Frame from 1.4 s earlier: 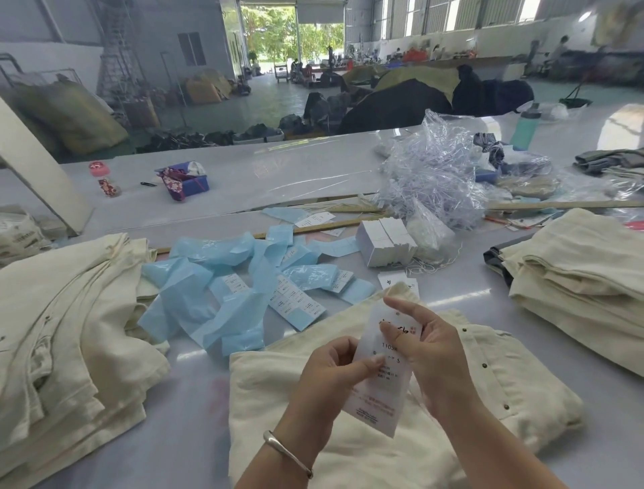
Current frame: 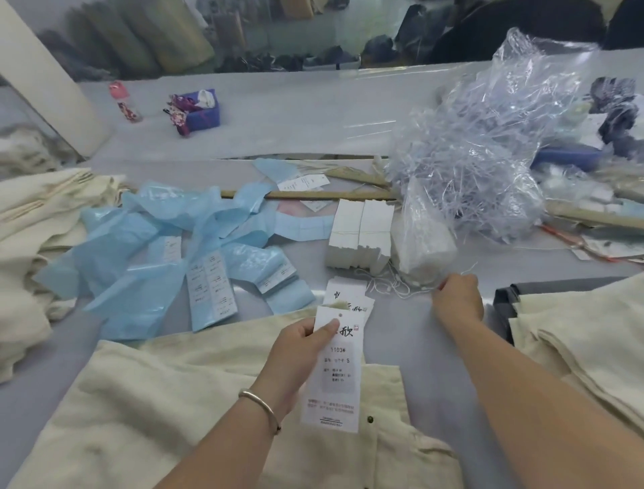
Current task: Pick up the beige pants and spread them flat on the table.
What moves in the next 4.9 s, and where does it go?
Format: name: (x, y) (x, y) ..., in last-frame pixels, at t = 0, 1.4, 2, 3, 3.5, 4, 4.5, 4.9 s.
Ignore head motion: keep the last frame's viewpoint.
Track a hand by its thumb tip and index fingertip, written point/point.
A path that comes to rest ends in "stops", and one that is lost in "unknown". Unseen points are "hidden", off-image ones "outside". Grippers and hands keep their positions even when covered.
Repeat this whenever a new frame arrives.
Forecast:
white hang tag: (335, 370) (263, 430) outside outside outside outside outside outside
thin white tag string: (443, 284) hidden hidden outside outside (262, 482) (409, 469) (423, 459)
left hand: (336, 320)/(340, 334) (252, 377)/(282, 384) (245, 464)/(241, 486) (246, 468)/(240, 457) outside/(271, 480) (263, 449)/(290, 474) (399, 455)/(401, 470) (426, 453)/(425, 437)
right hand: (449, 289)/(445, 286) (289, 410)/(285, 412) (262, 449)/(228, 458) (282, 461)/(282, 478) (283, 445)/(274, 481) (298, 457)/outside outside/(435, 448) (523, 438)/(521, 451)

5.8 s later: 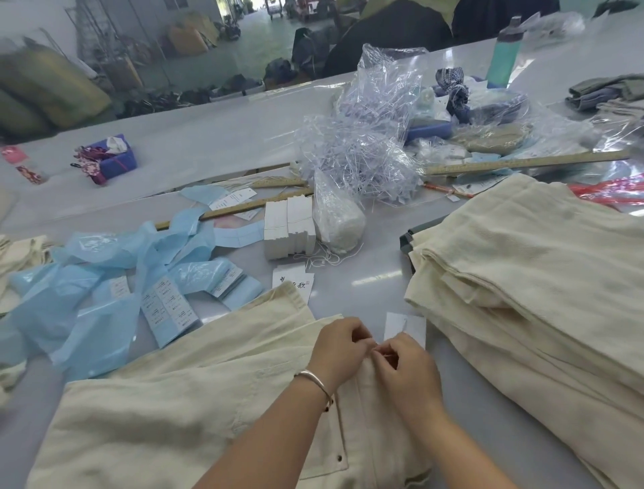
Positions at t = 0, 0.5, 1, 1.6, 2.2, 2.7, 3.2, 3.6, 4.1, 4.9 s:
white hang tag: (406, 333) (407, 348) (394, 331) (408, 353) (377, 346) (394, 353) (380, 357) (377, 346) (344, 301) (344, 301)
thin white tag string: (374, 348) (356, 344) (352, 319) (362, 355) (372, 346) (376, 344) (378, 349) (378, 349) hidden hidden
left hand: (371, 339)/(372, 340) (360, 337)/(357, 335) (343, 300)/(346, 306) (350, 346)/(351, 344) (363, 344)/(365, 349) (371, 340)/(371, 344) (370, 341)/(369, 346) (372, 343)/(365, 346) (236, 363)/(231, 354) (89, 434)/(25, 420)
right hand: (376, 350)/(378, 360) (363, 341)/(360, 336) (392, 341)/(409, 331) (372, 367)/(372, 352) (373, 347)/(370, 344) (374, 348)/(364, 341) (371, 343)/(373, 340) (370, 348)/(368, 345) (249, 380)/(257, 324) (207, 361)/(209, 311)

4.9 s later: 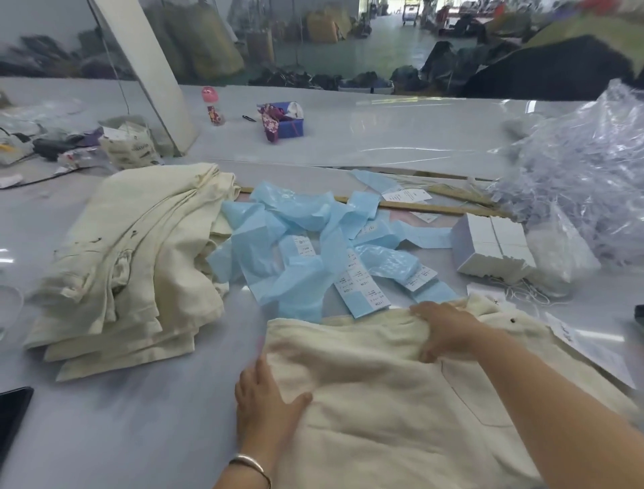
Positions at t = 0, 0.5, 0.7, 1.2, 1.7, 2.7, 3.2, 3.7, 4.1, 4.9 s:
beige pants: (423, 403) (458, 449) outside hidden outside hidden hidden hidden hidden hidden
beige pants: (126, 242) (126, 242) (126, 242) (126, 242) (126, 242) (126, 242) (105, 234) (96, 238) (115, 253) (120, 256)
left hand: (308, 381)/(256, 343) (340, 431)/(321, 388) (441, 424)/(432, 378) outside outside (280, 317)/(279, 322) (119, 266)/(93, 243) (132, 269)/(129, 242) (78, 255)/(61, 267) (83, 250)/(64, 258)
right hand: (421, 357)/(411, 305) (459, 388)/(469, 376) (621, 446)/(633, 429) unknown

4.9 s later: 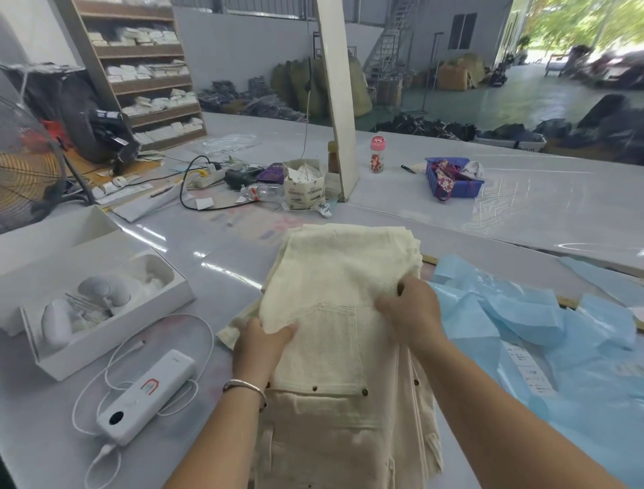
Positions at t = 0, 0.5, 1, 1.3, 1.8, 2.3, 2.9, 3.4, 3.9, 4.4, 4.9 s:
beige pants: (337, 343) (350, 368) (438, 488) hidden hidden hidden hidden hidden hidden hidden hidden
left hand: (297, 322)/(270, 319) (296, 325)/(288, 335) (299, 377)/(320, 374) outside unknown
right hand: (381, 299)/(394, 299) (454, 309)/(403, 296) (528, 451)/(471, 391) outside unknown

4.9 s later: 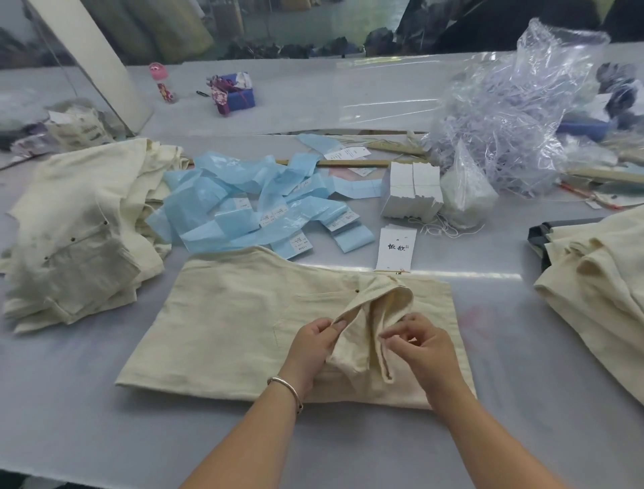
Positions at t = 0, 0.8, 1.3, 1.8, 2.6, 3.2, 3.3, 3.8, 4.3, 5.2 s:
blue label backing strip: (231, 210) (231, 210) (228, 221) (223, 222) (221, 224) (222, 223) (223, 223) (224, 233) (224, 225) (231, 227)
small printed sticker: hidden hidden hidden (228, 203) (226, 204) (219, 201) (219, 202) (221, 212) (230, 194) (346, 248)
left hand: (345, 322)/(350, 333) (204, 209)/(206, 207) (224, 206)/(217, 198) (207, 232)/(210, 219) (214, 206)/(222, 199) (210, 191)/(219, 192) (210, 191)/(219, 193) (215, 198)/(219, 197) (194, 184)/(191, 193) (339, 246)/(334, 245)
right hand: (384, 341)/(383, 337) (257, 243)/(253, 235) (255, 201)/(256, 198) (232, 212)/(231, 196) (216, 198)/(208, 187) (215, 190)/(212, 184) (215, 187)/(212, 184) (221, 197)/(217, 197) (236, 184)/(230, 181) (384, 227)/(381, 228)

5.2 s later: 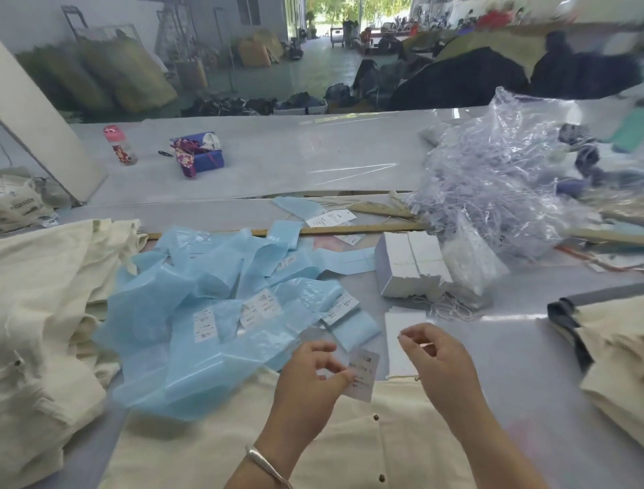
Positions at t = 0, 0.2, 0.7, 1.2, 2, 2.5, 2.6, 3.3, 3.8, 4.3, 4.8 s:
small printed sticker: (361, 374) (374, 363) (385, 317) (375, 326) (366, 293) (314, 342) (298, 365) (245, 376) (248, 374) (292, 444) (320, 442)
white hang tag: (404, 341) (404, 341) (400, 341) (402, 347) (425, 295) (372, 416) (358, 451) outside outside (331, 472) (320, 462)
left hand: (351, 372)/(347, 377) (368, 370)/(366, 373) (395, 350)/(385, 328) (384, 353)/(377, 338) (383, 326)/(365, 298) (355, 411)/(319, 355) (339, 437)/(302, 378) outside/(252, 389) outside/(254, 394) outside/(275, 470) (318, 484)/(302, 476)
right hand: (404, 338)/(401, 341) (425, 343)/(434, 339) (379, 344)/(409, 319) (388, 337)/(400, 311) (436, 284)/(433, 279) (381, 424)/(390, 366) (358, 472)/(361, 412) outside/(315, 478) outside outside/(349, 437) outside/(345, 434)

